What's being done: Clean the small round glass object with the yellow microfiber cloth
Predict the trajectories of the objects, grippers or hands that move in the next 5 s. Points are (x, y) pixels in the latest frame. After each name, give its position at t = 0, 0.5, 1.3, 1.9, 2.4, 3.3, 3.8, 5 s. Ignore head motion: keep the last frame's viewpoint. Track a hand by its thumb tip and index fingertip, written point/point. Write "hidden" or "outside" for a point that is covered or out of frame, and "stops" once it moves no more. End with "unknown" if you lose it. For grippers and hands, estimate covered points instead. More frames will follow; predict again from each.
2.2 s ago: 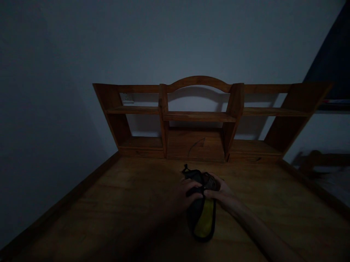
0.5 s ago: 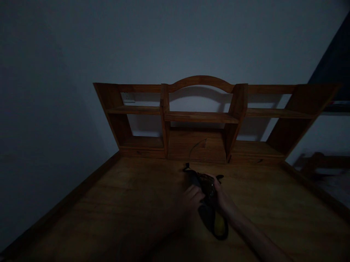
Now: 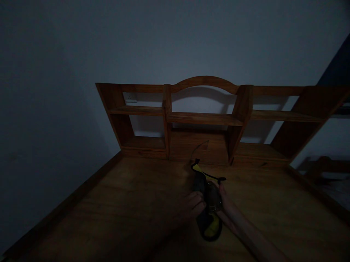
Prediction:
small round glass object: (213, 196) (211, 192) (210, 188) (213, 190) (209, 188) (211, 187) (209, 186) (212, 186)
left hand: (202, 210)/(209, 207) (204, 207)/(208, 201) (204, 201)/(203, 190) (203, 201)/(200, 193) unknown
right hand: (220, 184)/(206, 182) (220, 183)/(209, 179) (210, 192)/(213, 178) (207, 197)/(210, 178) (216, 185)/(210, 174) (214, 193)/(211, 175) (212, 195)/(210, 175) (216, 179)/(205, 181)

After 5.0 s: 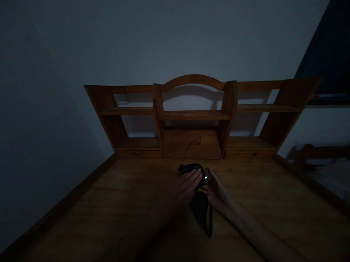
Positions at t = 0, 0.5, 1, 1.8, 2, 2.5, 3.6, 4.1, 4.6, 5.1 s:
left hand: (194, 191)/(203, 178) (189, 186)/(193, 169) (193, 191)/(203, 177) (209, 202)/(212, 181) (209, 202)/(212, 182) (209, 203)/(211, 181) (208, 202)/(211, 183) (207, 203)/(208, 182) (207, 202)/(209, 182) (203, 197)/(211, 182)

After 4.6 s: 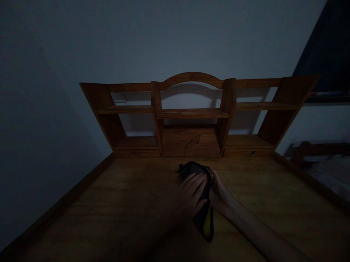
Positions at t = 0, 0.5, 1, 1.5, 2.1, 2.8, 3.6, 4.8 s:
left hand: (206, 200)/(208, 180) (203, 195)/(210, 180) (200, 192)/(201, 171) (198, 196)/(209, 185) (200, 199)/(205, 184) (191, 189)/(196, 184) (188, 185)/(193, 182) (200, 202)/(208, 189)

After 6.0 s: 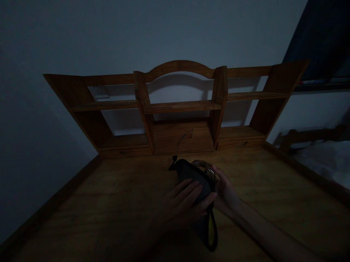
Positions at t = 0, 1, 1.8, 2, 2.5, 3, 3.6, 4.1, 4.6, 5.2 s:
left hand: (204, 209)/(214, 198) (191, 196)/(193, 194) (188, 196)/(194, 185) (186, 200)/(191, 189) (185, 194)/(191, 186) unknown
right hand: (210, 166)/(198, 168) (205, 165)/(194, 169) (205, 165)/(192, 166) stops

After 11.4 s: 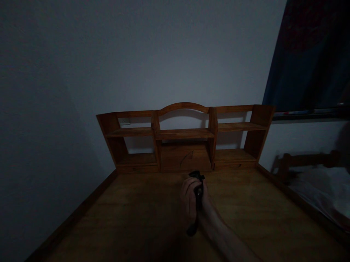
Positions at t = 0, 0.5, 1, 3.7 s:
yellow and gray microfiber cloth: (195, 202) (195, 217) (204, 226) (195, 231)
small round glass object: (199, 192) (188, 195) (192, 198) (208, 198)

